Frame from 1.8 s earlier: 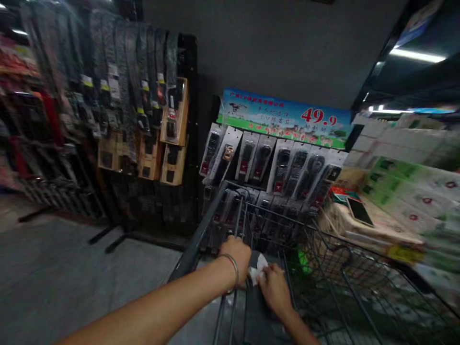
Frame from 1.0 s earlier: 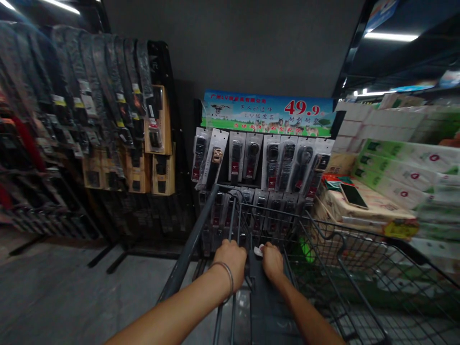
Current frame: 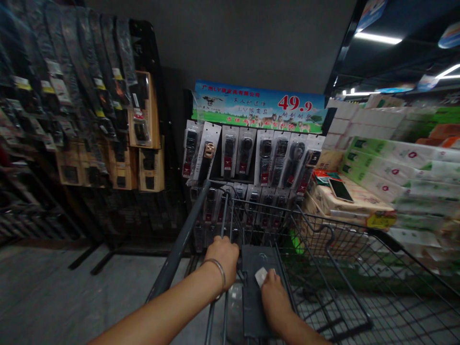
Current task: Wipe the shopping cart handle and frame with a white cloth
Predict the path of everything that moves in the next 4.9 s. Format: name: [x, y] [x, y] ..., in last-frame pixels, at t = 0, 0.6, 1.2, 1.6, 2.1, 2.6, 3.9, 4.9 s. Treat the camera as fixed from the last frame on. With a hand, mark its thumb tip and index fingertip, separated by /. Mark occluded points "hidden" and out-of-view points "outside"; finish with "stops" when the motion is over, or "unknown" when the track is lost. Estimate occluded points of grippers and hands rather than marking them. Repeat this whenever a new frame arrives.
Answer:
white cloth: [261, 277] [261, 246] [277, 233] [288, 223] hidden hidden [234, 201] [241, 204]
left hand: [232, 267]/[232, 257] [231, 265]/[232, 255] [234, 262]/[234, 238] [236, 267]/[238, 257] [235, 271]/[239, 261] stops
right hand: [273, 286]/[266, 278] [269, 249]/[266, 249] unknown

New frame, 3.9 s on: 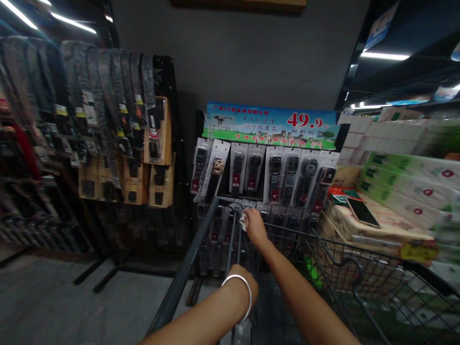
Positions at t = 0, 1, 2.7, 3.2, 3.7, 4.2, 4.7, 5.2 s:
white cloth: [244, 221] [251, 225] hidden [254, 245] [254, 255] [254, 249] [254, 264] [263, 287]
right hand: [250, 217]/[245, 215] [258, 223]/[253, 222] unknown

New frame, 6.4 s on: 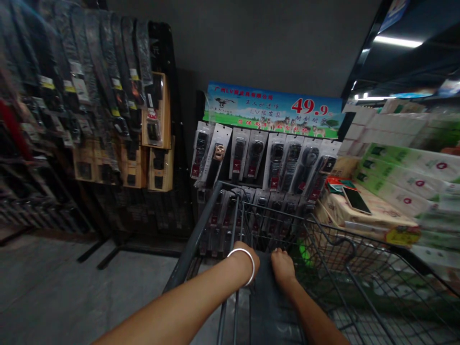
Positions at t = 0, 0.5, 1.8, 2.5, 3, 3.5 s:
right hand: [278, 256]/[274, 257] [273, 247]/[272, 248] [276, 247]/[274, 249] [276, 254]/[275, 254] [282, 266]/[279, 269] [292, 343]/[276, 332]

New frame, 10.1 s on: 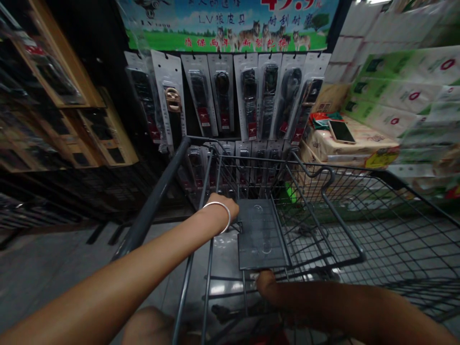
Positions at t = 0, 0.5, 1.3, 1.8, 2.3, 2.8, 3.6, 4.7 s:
white cloth: hidden [253, 281] [373, 208] [322, 213] [276, 253] [271, 231] [265, 203] [275, 217]
folding wire child seat of shopping cart: [294, 229] [294, 229] [294, 229] [276, 223] [277, 216] [278, 224] [275, 234] [277, 234]
left hand: [223, 220]/[228, 219] [221, 223]/[227, 220] [237, 227]/[241, 220] [297, 218]/[289, 219] [297, 210]/[287, 225] [292, 211]/[284, 226] [291, 215]/[281, 227] [294, 218]/[283, 228]

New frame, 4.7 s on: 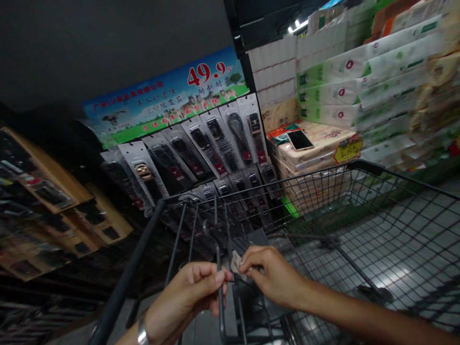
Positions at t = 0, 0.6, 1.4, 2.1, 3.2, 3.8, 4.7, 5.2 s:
white cloth: [238, 265] [223, 242] [235, 240] [248, 268] [246, 270] [260, 287] [264, 316] [276, 330]
left hand: [230, 273]/[234, 282] [229, 275]/[233, 284] [235, 272]/[239, 285] [232, 278]/[235, 291] [229, 278]/[230, 296] stops
right hand: [249, 267]/[238, 275] [236, 243]/[225, 244] [242, 244]/[235, 229] [253, 269]/[248, 267] [246, 266]/[241, 258] [260, 281]/[256, 280] [261, 314]/[256, 309] [270, 331]/[266, 325]

